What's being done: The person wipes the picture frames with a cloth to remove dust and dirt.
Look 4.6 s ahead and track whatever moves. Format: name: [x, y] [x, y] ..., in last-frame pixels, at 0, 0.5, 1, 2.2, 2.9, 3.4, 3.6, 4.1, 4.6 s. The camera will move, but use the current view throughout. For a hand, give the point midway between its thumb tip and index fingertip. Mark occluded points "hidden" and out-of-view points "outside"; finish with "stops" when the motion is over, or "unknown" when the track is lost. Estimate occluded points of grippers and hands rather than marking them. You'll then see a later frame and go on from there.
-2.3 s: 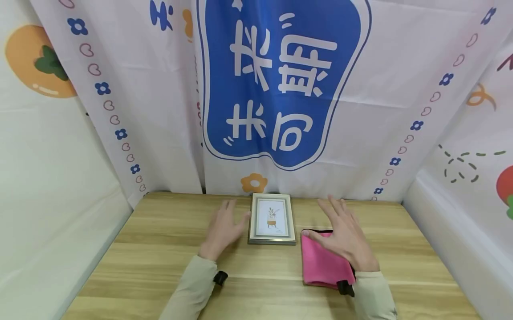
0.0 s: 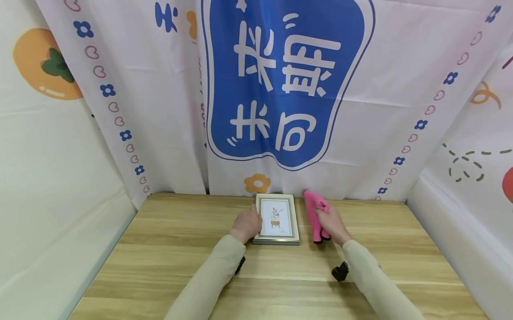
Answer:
pink cloth with black trim: [316, 214] [303, 209] [303, 211] [307, 227] [310, 239] [316, 253] [319, 248] [323, 216] [310, 205]
right hand: [312, 212] [296, 204] [297, 206] [298, 227] [304, 240] [305, 248] [314, 243] [321, 214] [308, 206]

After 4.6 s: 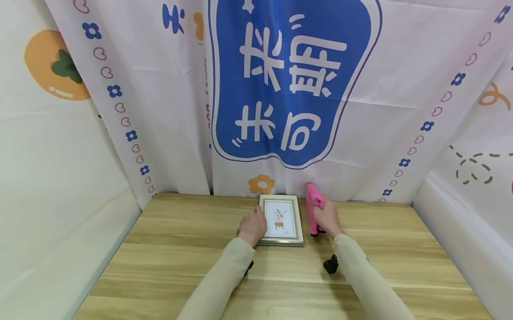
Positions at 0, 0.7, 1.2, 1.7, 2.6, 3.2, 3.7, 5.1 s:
pink cloth with black trim: [314, 206] [306, 208] [306, 211] [309, 218] [312, 229] [314, 235] [316, 242] [325, 217]
right hand: [312, 208] [300, 207] [301, 212] [303, 216] [302, 227] [304, 228] [305, 237] [320, 216]

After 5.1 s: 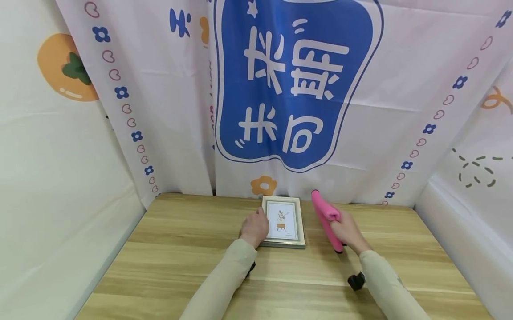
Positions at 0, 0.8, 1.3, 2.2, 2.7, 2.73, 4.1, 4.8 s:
pink cloth with black trim: [327, 219] [304, 208] [304, 208] [305, 218] [308, 228] [309, 229] [323, 246] [316, 211]
right hand: [322, 217] [289, 210] [290, 211] [291, 221] [295, 230] [295, 230] [313, 238] [307, 204]

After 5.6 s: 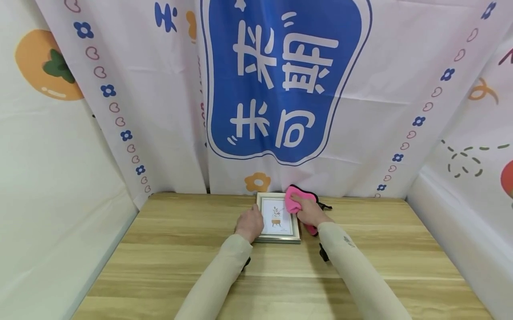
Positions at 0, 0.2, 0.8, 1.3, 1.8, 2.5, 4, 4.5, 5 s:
pink cloth with black trim: [299, 203] [299, 203] [300, 206] [300, 211] [300, 217] [303, 229] [320, 220] [306, 200] [290, 196]
right hand: [287, 203] [287, 202] [287, 205] [288, 211] [289, 217] [292, 229] [325, 220] [299, 197] [282, 201]

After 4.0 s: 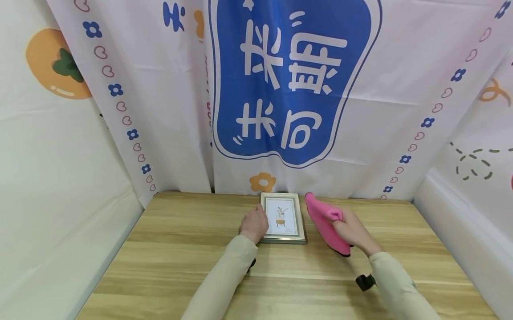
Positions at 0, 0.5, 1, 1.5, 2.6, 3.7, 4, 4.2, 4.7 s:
pink cloth with black trim: [325, 221] [311, 202] [295, 197] [288, 203] [272, 207] [292, 191] [300, 185] [294, 189] [296, 201]
right hand: [331, 221] [305, 198] [287, 202] [280, 208] [262, 207] [291, 184] [300, 183] [288, 187] [284, 204]

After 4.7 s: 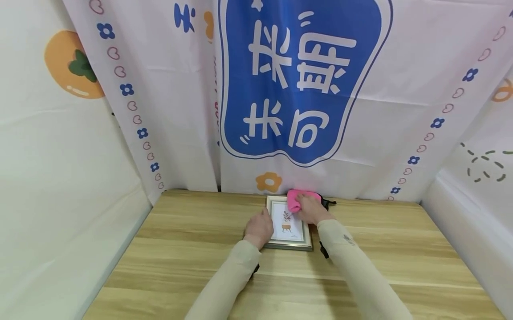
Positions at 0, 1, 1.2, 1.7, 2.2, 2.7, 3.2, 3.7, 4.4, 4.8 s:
pink cloth with black trim: [302, 201] [287, 200] [283, 199] [275, 197] [294, 184] [304, 197] [303, 198] [300, 197] [297, 198] [288, 198]
right hand: [290, 204] [274, 204] [270, 204] [263, 202] [287, 183] [298, 197] [298, 202] [293, 199] [291, 203] [281, 201]

